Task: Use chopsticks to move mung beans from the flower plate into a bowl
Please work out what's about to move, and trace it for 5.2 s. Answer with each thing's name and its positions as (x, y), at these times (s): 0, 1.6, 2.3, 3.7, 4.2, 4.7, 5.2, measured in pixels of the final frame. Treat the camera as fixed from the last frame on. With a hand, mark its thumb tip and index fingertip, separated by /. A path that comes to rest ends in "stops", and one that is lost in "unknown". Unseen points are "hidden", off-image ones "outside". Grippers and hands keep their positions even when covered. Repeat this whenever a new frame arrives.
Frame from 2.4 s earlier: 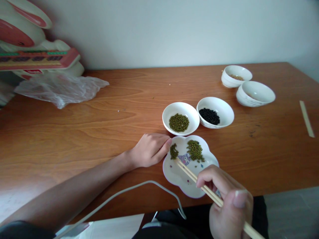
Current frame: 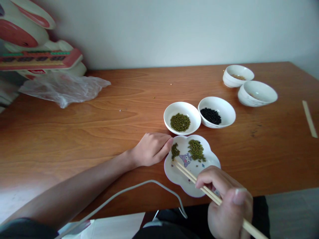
pair of wooden chopsticks: (216, 199) (251, 173) (216, 198) (220, 196) (256, 161) (256, 181) (257, 202)
right hand: (238, 191)/(199, 196) outside/(231, 165) (241, 195)/(200, 197) (274, 206)/(206, 196) outside/(230, 153) unknown

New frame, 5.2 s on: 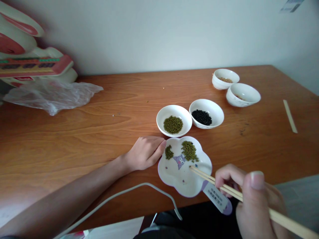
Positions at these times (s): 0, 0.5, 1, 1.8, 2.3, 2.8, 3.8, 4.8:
pair of wooden chopsticks: (239, 196) (235, 196) (230, 198) (241, 161) (243, 192) (233, 193) (228, 190) (234, 193)
right hand: (254, 174)/(221, 195) (255, 180)/(215, 196) (242, 181)/(211, 197) (316, 147)/(217, 151) (316, 208)/(235, 196) (279, 200)/(221, 196) (262, 195)/(213, 193) (283, 203)/(220, 196)

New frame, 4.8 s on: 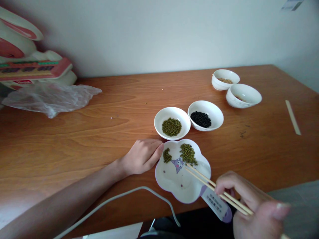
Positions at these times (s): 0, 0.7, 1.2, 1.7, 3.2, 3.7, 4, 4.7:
pair of wooden chopsticks: (233, 201) (235, 203) (219, 197) (216, 196) (222, 195) (226, 196) (226, 197) hidden
right hand: (285, 217)/(219, 203) (278, 210)/(219, 204) (235, 185)/(200, 190) (229, 180)/(197, 189) (257, 199)/(208, 193) (251, 189)/(205, 189) (250, 185)/(205, 191) unknown

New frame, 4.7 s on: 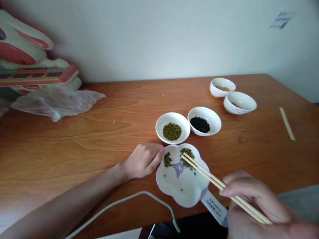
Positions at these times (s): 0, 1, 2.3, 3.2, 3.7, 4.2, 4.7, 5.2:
pair of wooden chopsticks: hidden (223, 192) (224, 196) (223, 196) (225, 198) (232, 183) (233, 195) (227, 193)

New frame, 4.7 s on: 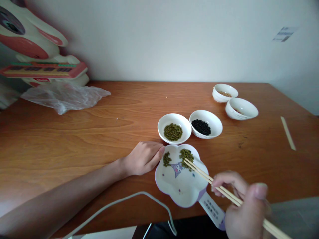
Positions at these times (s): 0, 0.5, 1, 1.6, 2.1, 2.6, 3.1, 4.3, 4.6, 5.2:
pair of wooden chopsticks: (231, 197) (225, 194) (224, 194) (225, 193) (231, 196) (229, 187) (225, 190) (226, 188) (237, 190) (232, 191)
right hand: (264, 193)/(214, 191) (245, 179)/(205, 185) (242, 179)/(203, 184) (239, 176)/(203, 185) (313, 233)/(222, 196) (283, 197)/(216, 179) (243, 175)/(204, 180) (247, 174)/(205, 179) outside/(229, 190) (285, 199)/(219, 185)

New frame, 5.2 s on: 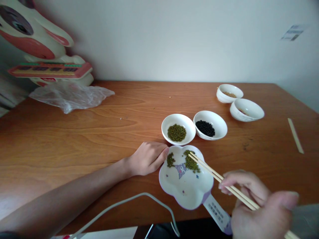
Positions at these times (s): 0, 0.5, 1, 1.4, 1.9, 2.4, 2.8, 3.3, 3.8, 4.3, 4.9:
pair of wooden chopsticks: (239, 195) (231, 191) (230, 189) (230, 192) (221, 190) (221, 191) (239, 192) (233, 190) (232, 191) (231, 189) (231, 177)
right hand: (298, 205)/(224, 187) (247, 174)/(205, 179) (241, 169)/(205, 178) (243, 173)/(203, 180) (226, 167)/(195, 178) (225, 167)/(195, 179) (253, 173)/(214, 179) (238, 167)/(205, 175) (237, 168)/(205, 176) (237, 165)/(205, 176) (281, 184)/(218, 169)

